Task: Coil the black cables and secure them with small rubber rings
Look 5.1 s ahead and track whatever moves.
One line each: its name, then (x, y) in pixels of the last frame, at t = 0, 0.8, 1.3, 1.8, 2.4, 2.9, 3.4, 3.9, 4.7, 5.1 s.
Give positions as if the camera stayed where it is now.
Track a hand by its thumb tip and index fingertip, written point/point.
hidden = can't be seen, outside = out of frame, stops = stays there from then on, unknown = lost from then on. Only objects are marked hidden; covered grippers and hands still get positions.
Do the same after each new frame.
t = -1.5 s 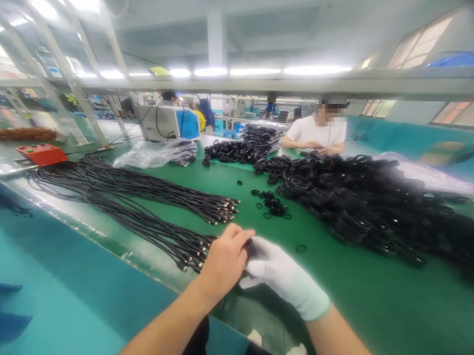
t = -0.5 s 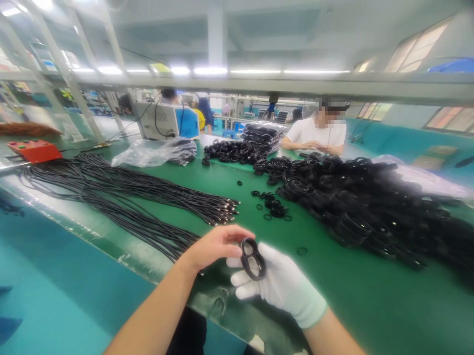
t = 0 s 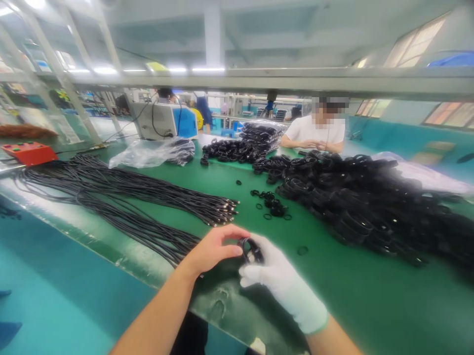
black coiled cable: (252, 252) (256, 262) (261, 247) (308, 176) hidden hidden hidden hidden hidden hidden
black cable with metal plugs: hidden hidden hidden hidden hidden (160, 220) (177, 218) (179, 227) (223, 251) (265, 257)
left hand: (243, 251)/(251, 236) (235, 234)/(238, 230) (232, 233)/(236, 232) (233, 234)/(237, 238) (230, 246)/(234, 243) (158, 219)/(160, 213) (171, 220)/(172, 216) (177, 224)/(178, 222) (218, 244)/(223, 239) (259, 244)/(262, 254)
right hand: (246, 271)/(245, 236) (272, 250)/(271, 232) (268, 257)/(264, 224) (308, 177)/(313, 172) (243, 239)/(244, 227) (230, 256)/(232, 243) (236, 246)/(238, 238) (204, 248)/(206, 234) (225, 267)/(221, 281) (258, 275)/(237, 283)

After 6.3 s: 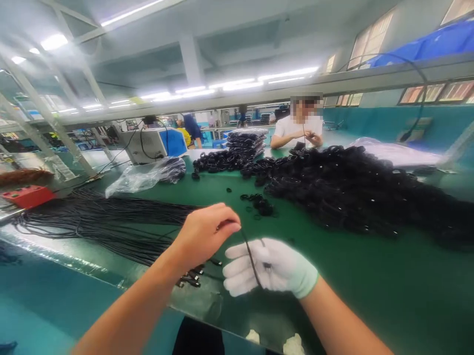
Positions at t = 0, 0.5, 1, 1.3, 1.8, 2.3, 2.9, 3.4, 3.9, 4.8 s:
black cable with metal plugs: (248, 248) (270, 247) (249, 269) (253, 264) (247, 264) (252, 260) (234, 298) (254, 250) (235, 272) (235, 285)
left hand: (235, 227)/(237, 231) (236, 231)/(237, 240) (245, 251)/(241, 251) (224, 235)/(228, 241) (236, 271)/(232, 275) (222, 251)/(223, 261) (227, 275)/(227, 271) (221, 255)/(222, 262) (235, 271)/(225, 270) (228, 257)/(228, 260)
right hand: (255, 248)/(231, 253) (271, 220)/(256, 220) (247, 259)/(224, 263) (261, 245)/(233, 239) (240, 251)/(227, 246) (252, 240)/(235, 235) (227, 285)/(215, 293) (252, 227)/(243, 221) (229, 259)/(221, 253) (230, 273)/(226, 280)

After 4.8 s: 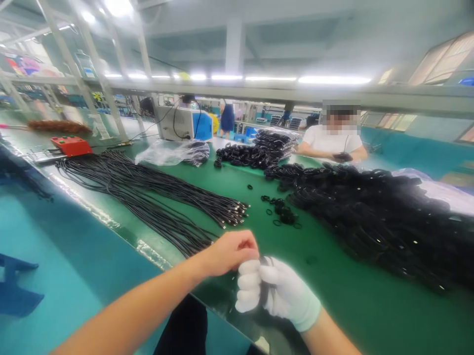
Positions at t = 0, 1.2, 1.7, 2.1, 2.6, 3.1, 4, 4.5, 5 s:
black cable with metal plugs: (264, 287) (267, 284) (269, 298) (267, 279) (264, 269) (264, 268) (261, 270) (367, 249) (343, 245)
small black rubber ring: (311, 260) (311, 260) (311, 260) (311, 260) (311, 260) (311, 260) (311, 260) (311, 260) (295, 255)
left hand: (257, 256)/(256, 258) (258, 274)/(277, 273) (261, 270)/(279, 277) (253, 263)/(273, 268) (253, 256)/(272, 261) (255, 251)/(261, 248) (249, 254)/(258, 257) (276, 237)/(275, 240) unknown
right hand: (264, 273)/(254, 278) (265, 309)/(257, 330) (267, 279)/(246, 306) (270, 297)/(261, 249) (254, 293)/(243, 259) (262, 266)/(248, 260) (251, 274)/(244, 269) (369, 241)/(339, 230) (336, 237)/(323, 229)

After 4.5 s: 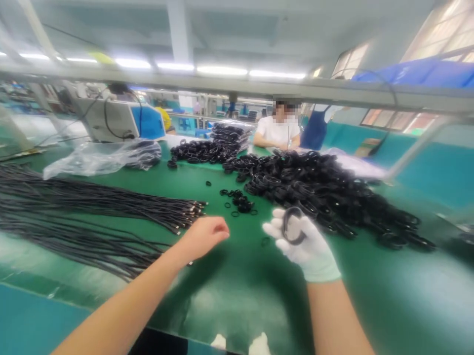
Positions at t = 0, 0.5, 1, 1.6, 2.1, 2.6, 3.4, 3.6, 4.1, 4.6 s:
black cable with metal plugs: (294, 226) (279, 226) (245, 241) (234, 240) (224, 251) (227, 253) (233, 246) (230, 248) (225, 251) (217, 248)
small black rubber ring: (265, 242) (249, 243) (228, 244) (217, 256) hidden hidden hidden hidden hidden hidden
right hand: (294, 218)/(274, 214) (272, 220)/(265, 215) (238, 241)/(234, 233) (225, 253)/(222, 236) (216, 274)/(214, 242) (214, 275)/(220, 227) (227, 264)/(220, 235) (223, 260)/(214, 234) (229, 229)/(214, 245) (229, 233)/(207, 245)

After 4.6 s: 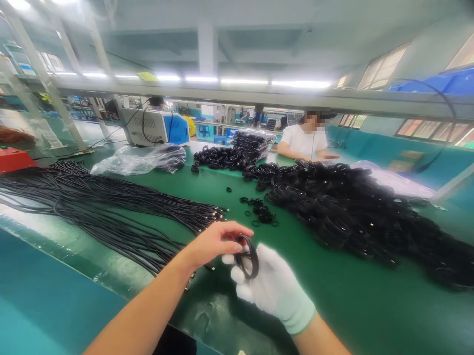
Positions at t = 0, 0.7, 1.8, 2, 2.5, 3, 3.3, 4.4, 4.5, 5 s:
left hand: (243, 249)/(253, 235) (236, 240)/(239, 238) (229, 250)/(243, 245) (234, 251)/(245, 238) (231, 245)/(235, 232) (221, 236)/(225, 235) (219, 235)/(223, 237) (224, 248)/(229, 249) (221, 257)/(225, 254) (161, 236)/(164, 231)
right hand: (258, 243)/(236, 251) (241, 262)/(236, 242) (237, 268)/(229, 253) (249, 253)/(232, 259) (237, 266)/(237, 244) (254, 265)/(254, 239) (252, 260)/(251, 240) (280, 215)/(283, 203) (252, 238)/(256, 224) (226, 266)/(229, 250)

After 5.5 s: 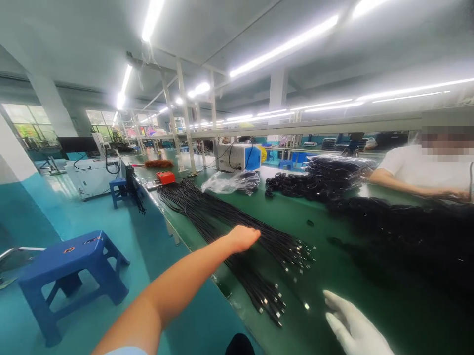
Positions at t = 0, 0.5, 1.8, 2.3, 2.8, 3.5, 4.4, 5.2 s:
black cable with metal plugs: (260, 240) (345, 296) (403, 318) (399, 352) (409, 340) outside (385, 339) outside
left hand: (257, 245)/(258, 241) (309, 257)/(319, 264) (326, 306)/(326, 316) (379, 318)/(374, 327) (337, 318)/(339, 332) unknown
right hand: (331, 312)/(328, 295) (375, 310)/(339, 307) outside (407, 332)/(359, 318) (418, 303)/(385, 289) (425, 333)/(363, 294) (405, 316)/(367, 291) (369, 332)/(346, 319)

